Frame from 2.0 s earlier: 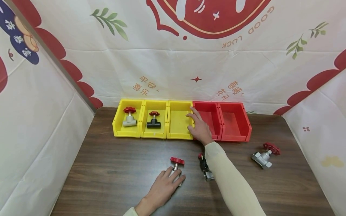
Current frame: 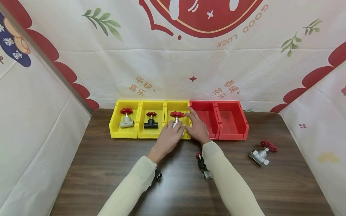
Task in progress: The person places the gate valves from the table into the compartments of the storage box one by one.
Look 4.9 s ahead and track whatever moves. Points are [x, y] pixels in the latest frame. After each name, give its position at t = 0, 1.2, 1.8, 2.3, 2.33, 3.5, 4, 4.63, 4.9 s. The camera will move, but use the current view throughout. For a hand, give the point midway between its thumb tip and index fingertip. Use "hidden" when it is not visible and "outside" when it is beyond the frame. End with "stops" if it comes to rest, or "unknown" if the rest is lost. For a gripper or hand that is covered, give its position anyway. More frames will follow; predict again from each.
left hand: [187, 130] [187, 126] [186, 125] [186, 126] [186, 127] [170, 132] [158, 122] [153, 117] [149, 118]

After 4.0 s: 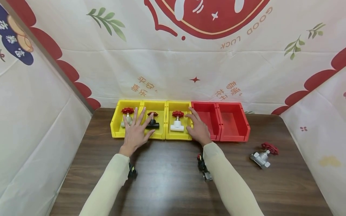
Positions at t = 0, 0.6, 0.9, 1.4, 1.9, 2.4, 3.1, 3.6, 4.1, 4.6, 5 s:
left hand: [159, 122] [154, 118] [150, 118] stops
right hand: [191, 122] [191, 122] [190, 122] [190, 122] [192, 120] [207, 124] [214, 170] [211, 177] stops

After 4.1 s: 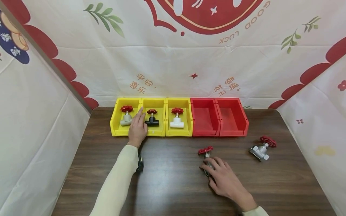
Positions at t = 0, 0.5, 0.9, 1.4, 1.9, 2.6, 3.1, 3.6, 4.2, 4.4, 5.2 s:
silver gate valve with red handwheel: [208, 160] [209, 160] [208, 160] [208, 160] [209, 159] [209, 159] [210, 159] [209, 157] [210, 143] [210, 136] [204, 119]
right hand: [210, 172] [210, 171] [210, 171] [210, 171] [210, 171] [211, 169] [211, 171] [211, 169] [212, 154] [211, 147] [205, 129]

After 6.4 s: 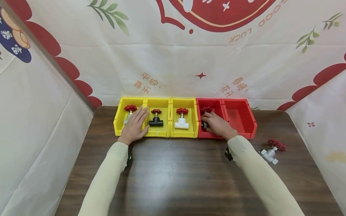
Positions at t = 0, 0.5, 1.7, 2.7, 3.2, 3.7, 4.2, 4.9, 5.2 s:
right hand: [208, 126] [207, 124] [208, 124] [238, 143] [254, 149] [259, 152] [264, 153] [267, 154] [267, 154]

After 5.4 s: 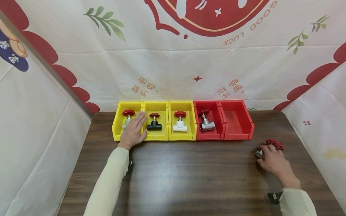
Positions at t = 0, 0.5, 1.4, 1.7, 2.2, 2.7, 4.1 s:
silver gate valve with red handwheel: [270, 151] [270, 151] [270, 151] [270, 148] [266, 136] [250, 124] [236, 119]
right hand: [265, 154] [266, 154] [265, 154] [265, 152] [260, 143] [247, 134] [237, 127]

